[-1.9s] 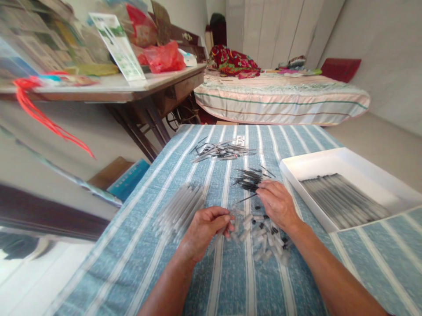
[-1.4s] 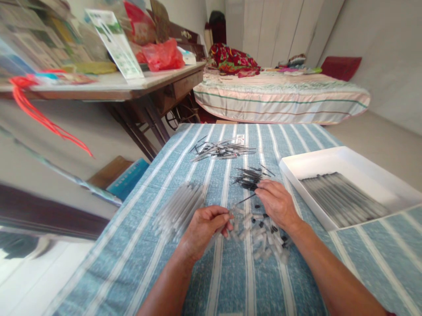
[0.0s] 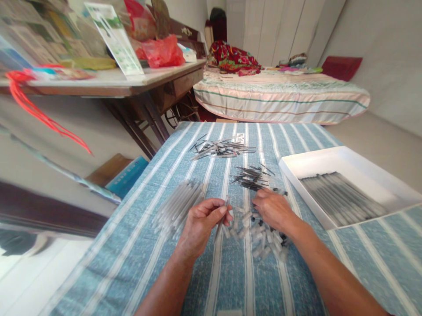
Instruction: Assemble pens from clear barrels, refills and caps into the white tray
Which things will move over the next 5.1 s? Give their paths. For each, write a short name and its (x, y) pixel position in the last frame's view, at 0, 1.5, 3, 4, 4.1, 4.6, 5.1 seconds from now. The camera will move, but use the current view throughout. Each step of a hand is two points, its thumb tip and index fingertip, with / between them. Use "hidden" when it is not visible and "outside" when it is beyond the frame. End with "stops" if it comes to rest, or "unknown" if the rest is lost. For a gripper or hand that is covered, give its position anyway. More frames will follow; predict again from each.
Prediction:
clear pen barrel: (222, 219) (232, 224) stops
left hand: (228, 209)/(229, 209) (241, 221)/(240, 223) (240, 224)/(239, 226) (242, 227)/(240, 229) (242, 227)/(240, 229) (242, 228)/(240, 230) (243, 229)/(241, 233)
right hand: (258, 205)/(259, 212) (246, 208)/(247, 209) (241, 210)/(246, 218) (243, 208)/(251, 223) (241, 213)/(250, 223) (243, 209)/(253, 225) (241, 217)/(252, 226)

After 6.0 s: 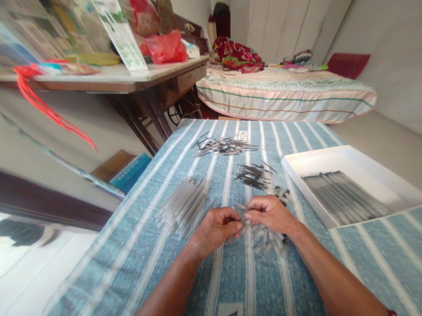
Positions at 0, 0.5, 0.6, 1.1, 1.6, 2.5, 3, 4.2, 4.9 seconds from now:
clear pen barrel: (236, 220) (238, 219) (238, 219) (239, 216) (232, 211) (227, 214) (220, 201) (219, 203) (222, 201)
small black end plug: hidden hidden hidden hidden (239, 201) (224, 190) (198, 191) (194, 201) (198, 200)
clear pen cap: hidden hidden hidden hidden hidden hidden (253, 206) (240, 205) (241, 202)
left hand: (243, 226)/(242, 228) (241, 226)/(240, 229) (240, 225)/(241, 229) (240, 223)/(240, 227) (237, 215)/(235, 215) (232, 205)/(228, 208) (216, 196)/(212, 194) (219, 198)/(217, 201) (221, 197)/(219, 201)
right hand: (243, 215)/(252, 221) (243, 213)/(257, 223) (243, 212)/(257, 223) (251, 197)/(260, 213) (260, 198)/(263, 203) (261, 216)/(261, 216) (253, 207)/(253, 206) (243, 207)/(245, 206) (242, 205)/(242, 205)

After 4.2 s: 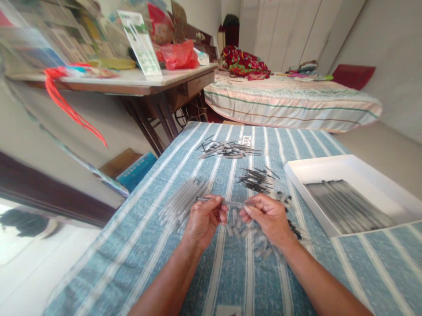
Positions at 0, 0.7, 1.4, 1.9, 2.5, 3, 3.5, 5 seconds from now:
clear pen barrel: (222, 203) (226, 201) (315, 175) (363, 196) hidden hidden hidden hidden
small black end plug: (198, 199) (203, 199) (296, 162) hidden hidden hidden hidden hidden
left hand: (223, 198)/(221, 201) (224, 197)/(222, 201) (239, 204)/(236, 201) (240, 206)/(238, 204) (228, 201)/(227, 201) (213, 205)/(214, 207) (212, 216)/(215, 221) (231, 219)/(229, 220)
right hand: (246, 208)/(247, 208) (245, 206)/(245, 207) (328, 184)/(323, 185) (373, 195)/(369, 199) (368, 199)/(368, 206) (320, 194)/(314, 194) (260, 193)/(258, 197) (248, 202)/(250, 205)

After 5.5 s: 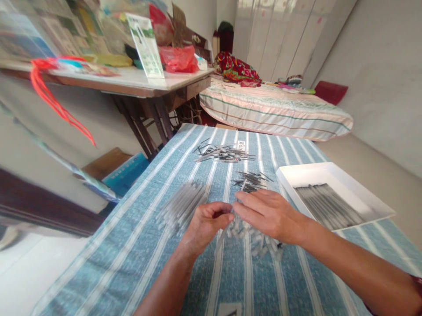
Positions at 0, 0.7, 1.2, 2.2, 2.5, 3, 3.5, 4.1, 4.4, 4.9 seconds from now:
clear pen barrel: (228, 217) (227, 224) (229, 227) (231, 227) (236, 228) stops
small black end plug: hidden hidden (243, 208) (240, 215) (242, 222) (242, 222) hidden hidden hidden hidden
left hand: (235, 216)/(236, 216) (237, 219)/(235, 218) (243, 224)/(240, 224) (241, 228)/(239, 231) (242, 231)/(239, 234) (242, 236)/(239, 236) (243, 237)/(239, 238) (244, 236)/(240, 237) stops
right hand: (244, 212)/(240, 210) (254, 218)/(253, 224) (244, 210)/(243, 212) (243, 219)/(242, 216) (244, 224)/(243, 224) (243, 223)/(245, 232) (240, 226)/(247, 236) (242, 225)/(250, 234) stops

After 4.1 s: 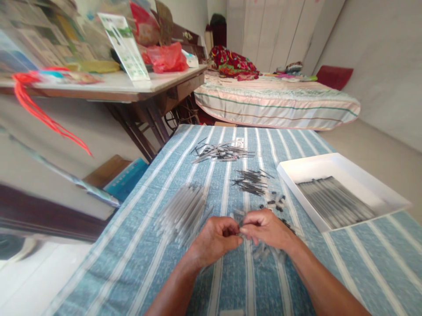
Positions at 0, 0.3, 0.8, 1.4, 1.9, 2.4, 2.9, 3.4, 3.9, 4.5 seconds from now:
clear pen barrel: (234, 235) (234, 235) (235, 233) (236, 231) (236, 231) (235, 229) (219, 219) (215, 213) (213, 209) (216, 211)
small black end plug: hidden hidden hidden hidden hidden hidden (217, 194) (196, 190) (188, 193) (194, 198)
clear pen cap: hidden hidden hidden hidden hidden hidden hidden (245, 221) (237, 224) (235, 222)
left hand: (242, 241)/(239, 242) (243, 241)/(240, 243) (243, 239)/(239, 239) (239, 240)/(237, 241) (236, 238)/(234, 239) (234, 235)/(230, 238) (225, 211)/(218, 218) (214, 203)/(211, 207) (209, 200)/(206, 202) (216, 205)/(214, 208)
right hand: (240, 230)/(249, 237) (241, 230)/(249, 237) (240, 227)/(248, 236) (243, 219)/(251, 230) (242, 218)/(252, 230) (242, 217)/(251, 230) (247, 239)/(247, 242) (247, 228)/(245, 226) (243, 228)/(243, 224) (238, 227)/(239, 223)

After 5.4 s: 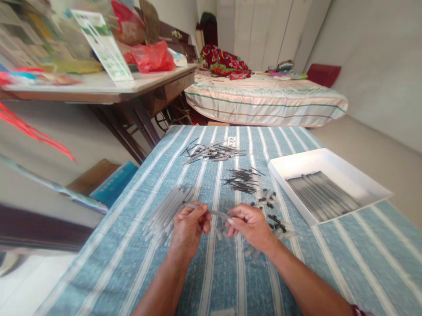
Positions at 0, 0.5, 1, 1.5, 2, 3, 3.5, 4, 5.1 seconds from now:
clear pen barrel: (210, 212) (224, 203) (327, 173) (331, 182) (329, 184) hidden hidden hidden hidden
small black end plug: (185, 204) (209, 197) (315, 163) (315, 168) hidden hidden hidden hidden hidden
left hand: (208, 206)/(204, 207) (228, 211)/(226, 218) (228, 211)/(223, 214) (224, 211)/(222, 215) (222, 212)/(221, 218) (200, 207)/(202, 212) (194, 217)/(196, 219) (197, 219)/(199, 223) (188, 200)/(186, 202)
right hand: (229, 220)/(229, 221) (234, 210)/(236, 215) (335, 177)/(331, 180) (331, 179)/(329, 184) (332, 182)/(332, 189) (337, 185)/(337, 188) (252, 192)/(250, 195) (245, 192)/(243, 193) (227, 215)/(227, 224)

